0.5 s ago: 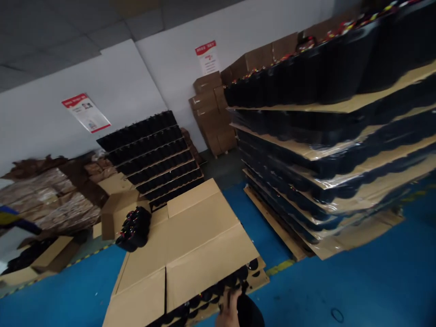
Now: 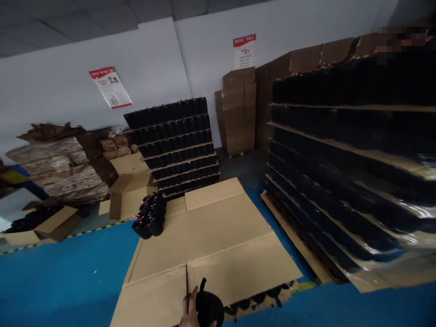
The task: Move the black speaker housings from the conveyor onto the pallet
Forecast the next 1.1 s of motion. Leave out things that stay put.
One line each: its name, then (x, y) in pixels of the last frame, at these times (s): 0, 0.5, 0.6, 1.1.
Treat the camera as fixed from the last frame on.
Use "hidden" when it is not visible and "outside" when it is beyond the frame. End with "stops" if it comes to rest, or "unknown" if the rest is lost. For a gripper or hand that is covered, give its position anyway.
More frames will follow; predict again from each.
black speaker housing with strap: outside (133, 319) (125, 315) (125, 261)
pair of black speaker housings: hidden (251, 273) (220, 265) (154, 253)

